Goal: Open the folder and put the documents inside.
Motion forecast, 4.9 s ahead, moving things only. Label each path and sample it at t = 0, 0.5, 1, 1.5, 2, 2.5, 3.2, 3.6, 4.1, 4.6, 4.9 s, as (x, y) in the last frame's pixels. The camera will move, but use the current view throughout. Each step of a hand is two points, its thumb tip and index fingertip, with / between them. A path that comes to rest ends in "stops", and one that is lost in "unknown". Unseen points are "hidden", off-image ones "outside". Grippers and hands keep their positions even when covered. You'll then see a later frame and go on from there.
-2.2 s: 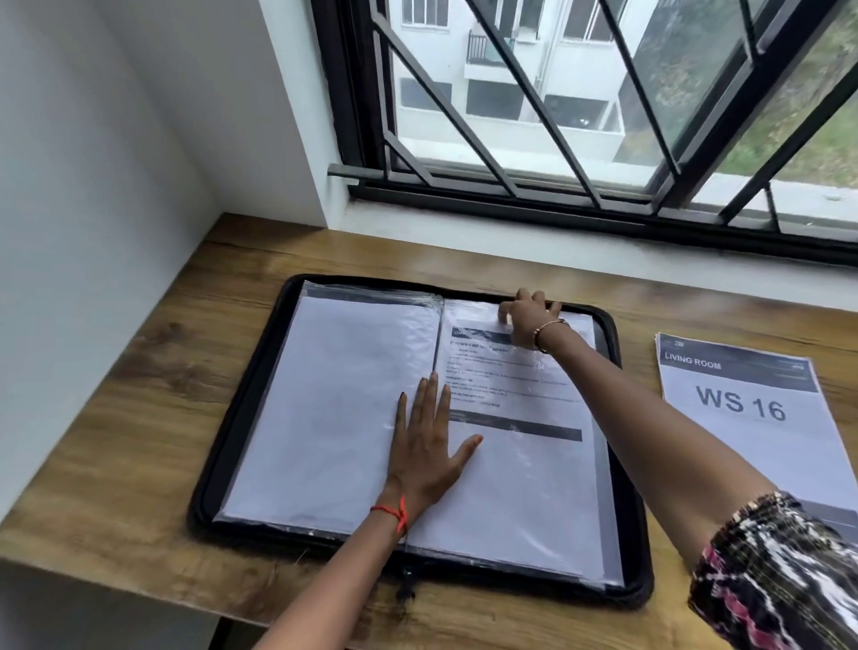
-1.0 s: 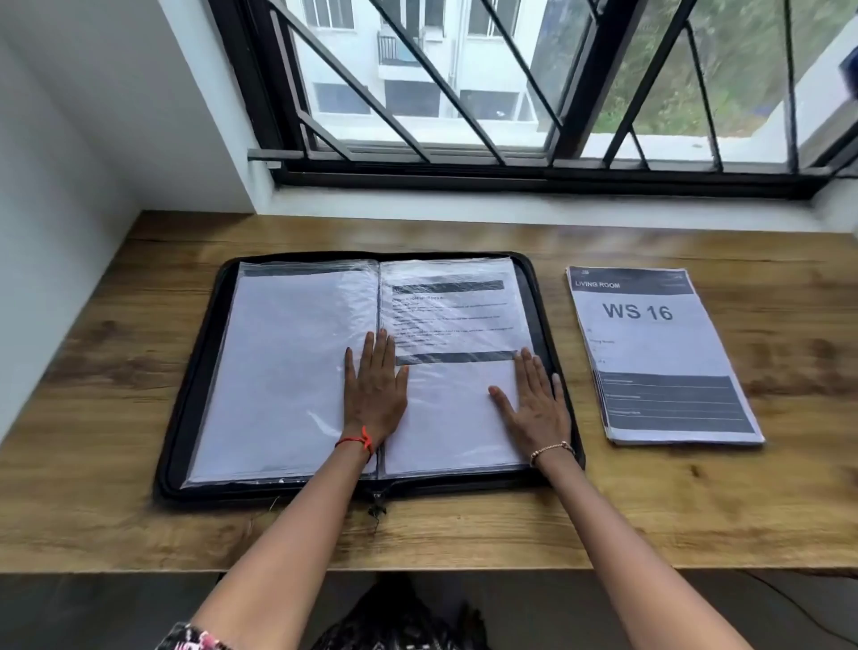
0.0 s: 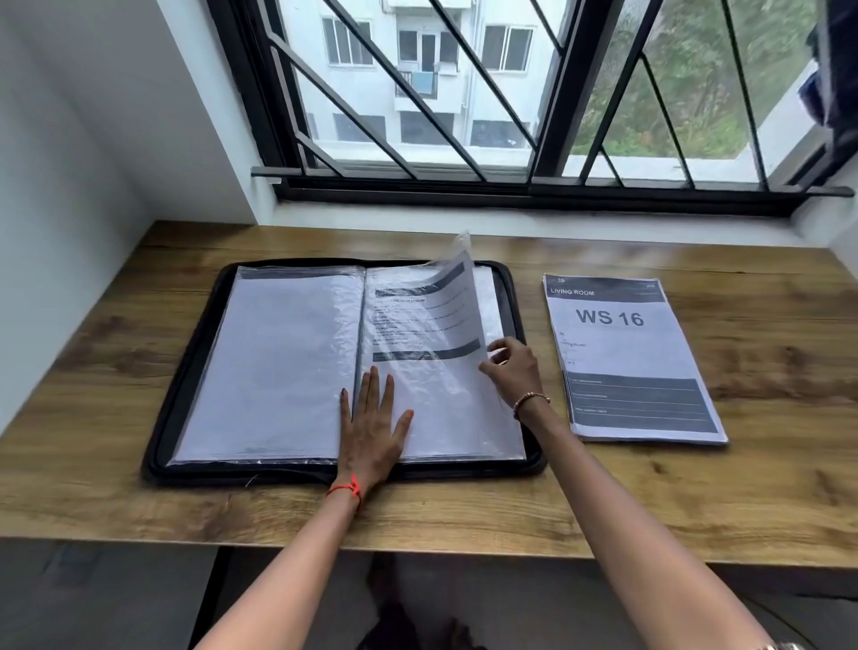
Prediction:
stack of WS 16 documents: (629, 355) (629, 355) (629, 355) (629, 355) (629, 355) (629, 355) (577, 311) (485, 297) (495, 261) (482, 253) (486, 255)
left hand: (412, 409)/(386, 374) (326, 316)/(352, 323) (240, 344)/(227, 321) (262, 342)/(231, 324) (418, 288)/(413, 282) (550, 331)/(555, 334) (523, 298)/(528, 272) (422, 289)/(429, 261) (389, 273)/(392, 263) (398, 274)/(395, 273) (391, 273)/(393, 271)
right hand: (481, 364)/(485, 353) (347, 344)/(348, 319) (296, 314)/(303, 295) (291, 360)/(329, 325) (503, 312)/(500, 316) (656, 338)/(686, 343) (605, 293)/(616, 300) (515, 287)/(514, 273) (522, 251)/(532, 249) (513, 245)/(518, 245) (518, 246)/(521, 247)

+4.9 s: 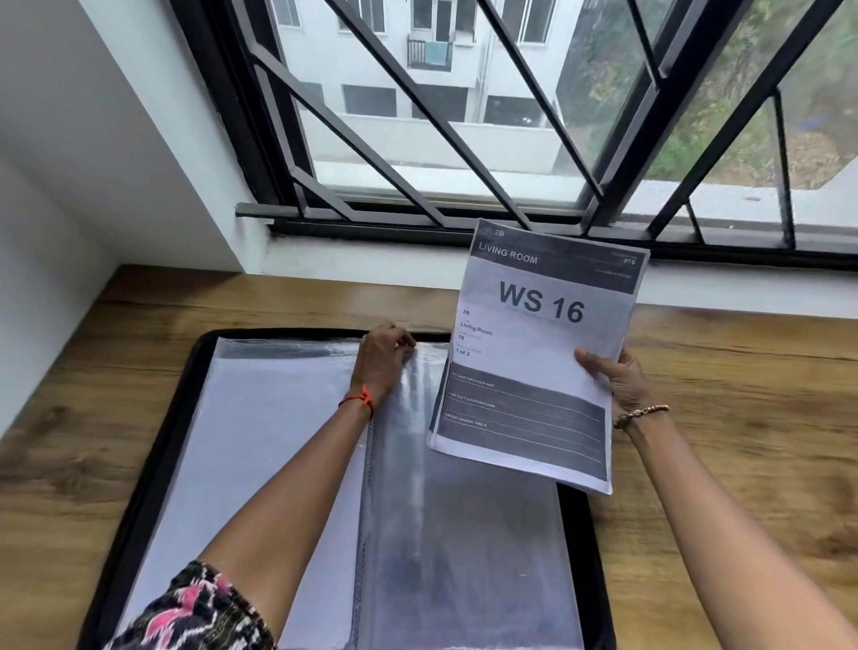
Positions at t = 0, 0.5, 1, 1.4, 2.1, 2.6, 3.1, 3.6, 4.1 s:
stack of WS 16 documents: (535, 351) (538, 351) (540, 279) (482, 226) (414, 243) (413, 245) (435, 254) (427, 252) (424, 254)
left hand: (407, 349)/(410, 347) (429, 352)/(424, 347) (410, 361)/(415, 360) (407, 359)/(414, 354) (444, 347)/(437, 344) (489, 329)/(483, 349) (510, 341)/(518, 343) (505, 339)/(521, 342) (514, 335)/(523, 338)
right hand: (585, 358)/(578, 334) (585, 362)/(578, 336) (580, 288)/(596, 269) (519, 217)/(534, 195) (444, 234)/(442, 210) (446, 234)/(447, 214) (460, 229)/(459, 212) (455, 237)/(456, 215) (453, 239)/(455, 218)

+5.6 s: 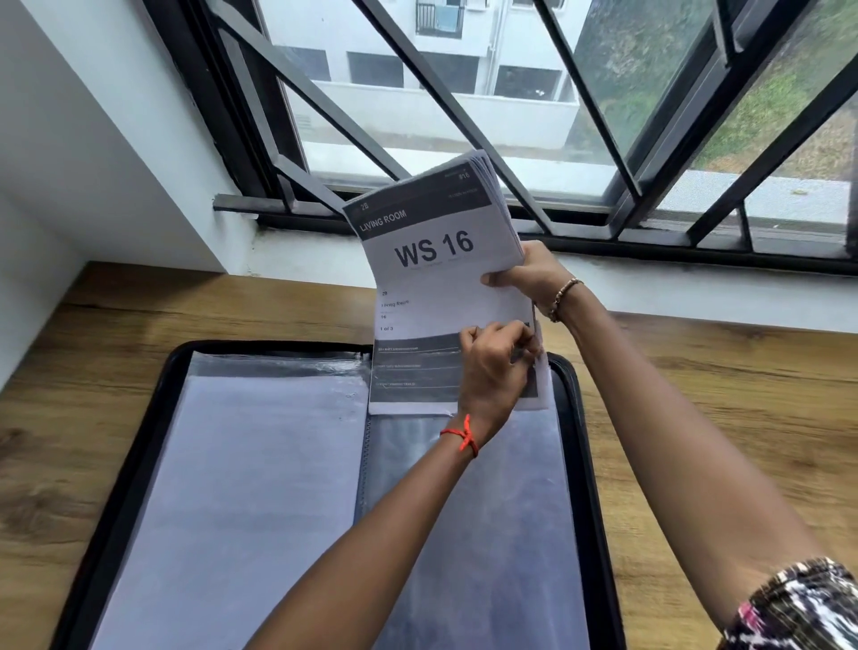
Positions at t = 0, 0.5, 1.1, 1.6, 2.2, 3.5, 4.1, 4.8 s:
stack of WS 16 documents: (446, 292) (459, 362) (462, 418) (462, 445) (464, 510) (466, 546) stops
left hand: (527, 348)/(529, 348) (521, 363)/(513, 347) (510, 433)/(485, 368) (466, 420)/(432, 359) (464, 423)/(433, 357) (404, 531)/(397, 454) (413, 530)/(398, 457) (395, 510)/(399, 458)
right hand: (484, 284)/(483, 272) (500, 304)/(504, 311) (527, 353)/(532, 347) (438, 313)/(433, 320) (436, 366)/(429, 363) (398, 560)/(410, 481) (503, 596)/(552, 530) (447, 429)/(475, 387)

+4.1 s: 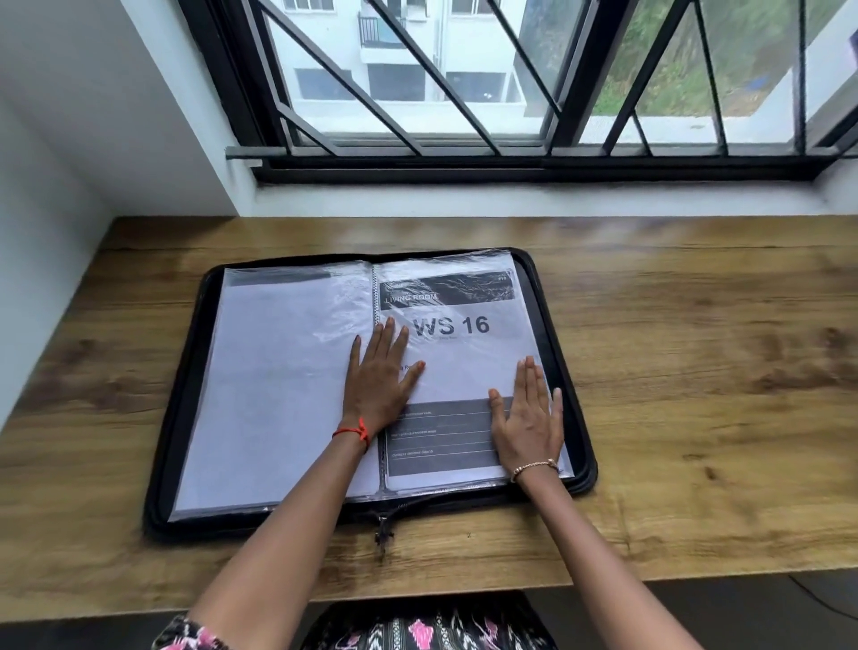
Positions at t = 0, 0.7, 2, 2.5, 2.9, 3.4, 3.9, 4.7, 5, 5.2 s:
left hand: (422, 361)/(403, 323) (407, 351)/(404, 329) (188, 374)/(205, 379) (234, 290)/(286, 288) (424, 339)/(449, 332) (483, 391)/(490, 379) (296, 359)/(298, 347) (211, 377)/(210, 377) (247, 334)/(245, 316) (301, 295)/(322, 294)
right hand: (493, 391)/(524, 356) (438, 299)/(456, 274) (295, 354)/(306, 344) (327, 292)/(335, 288) unknown

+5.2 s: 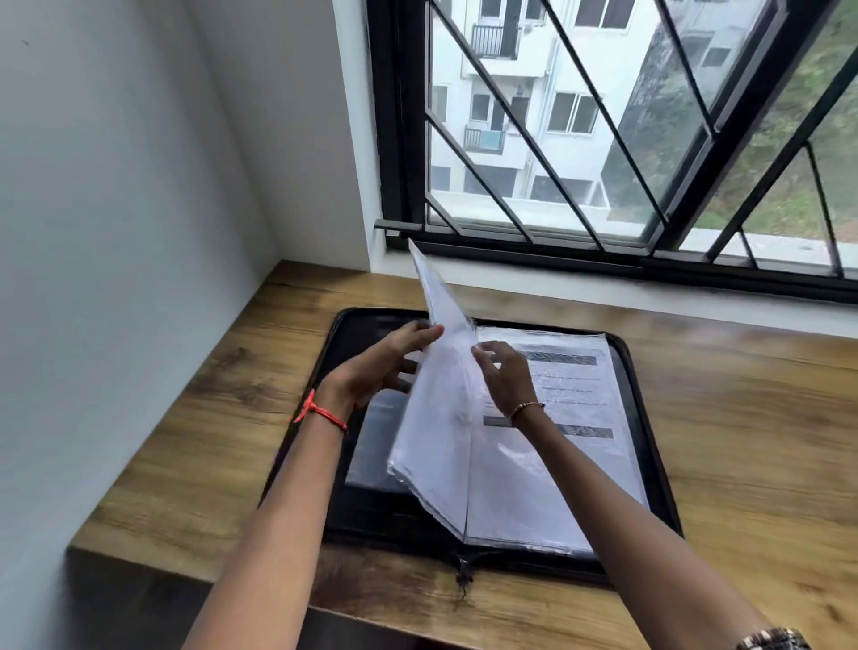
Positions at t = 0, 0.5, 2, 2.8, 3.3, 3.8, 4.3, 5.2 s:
left hand: (447, 334)/(452, 338) (520, 431)/(519, 418) (487, 415)/(480, 374) (471, 410)/(468, 380) (491, 475)/(479, 425) (506, 493)/(490, 434) (517, 485)/(494, 424) (368, 454)/(321, 434)
right hand: (472, 349)/(471, 354) (613, 366)/(604, 389) (554, 358)/(576, 339) (476, 415)/(481, 398) (579, 452)/(597, 418) (621, 471)/(654, 441) (578, 522)/(594, 460) (593, 474)/(618, 469)

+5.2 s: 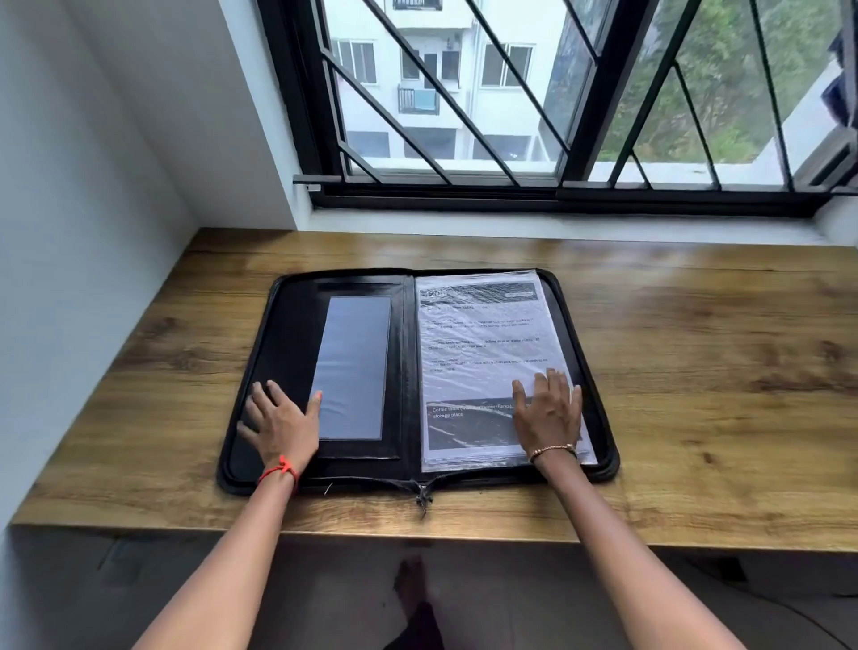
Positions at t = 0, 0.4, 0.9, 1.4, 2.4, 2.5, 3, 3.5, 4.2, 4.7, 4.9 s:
black zip folder with plastic sleeves: (416, 375) (416, 375) (423, 376) (418, 368) (518, 373) (521, 382) stops
left hand: (319, 394)/(271, 383) (298, 392)/(254, 398) (240, 403)/(230, 410) (230, 347)/(238, 351) (488, 399)/(489, 385) (490, 411)/(486, 393) (488, 460)/(480, 395) (485, 461)/(479, 396) (478, 440)/(474, 398) stops
right hand: (516, 379)/(540, 375) (513, 387)/(540, 370) (510, 393)/(540, 373) (502, 393)/(526, 378) (653, 370)/(618, 383) (634, 394)/(632, 415) (623, 453)/(617, 451) (621, 432)/(624, 427) (516, 509)/(514, 507) (451, 500)/(451, 505) (453, 496)/(453, 507)

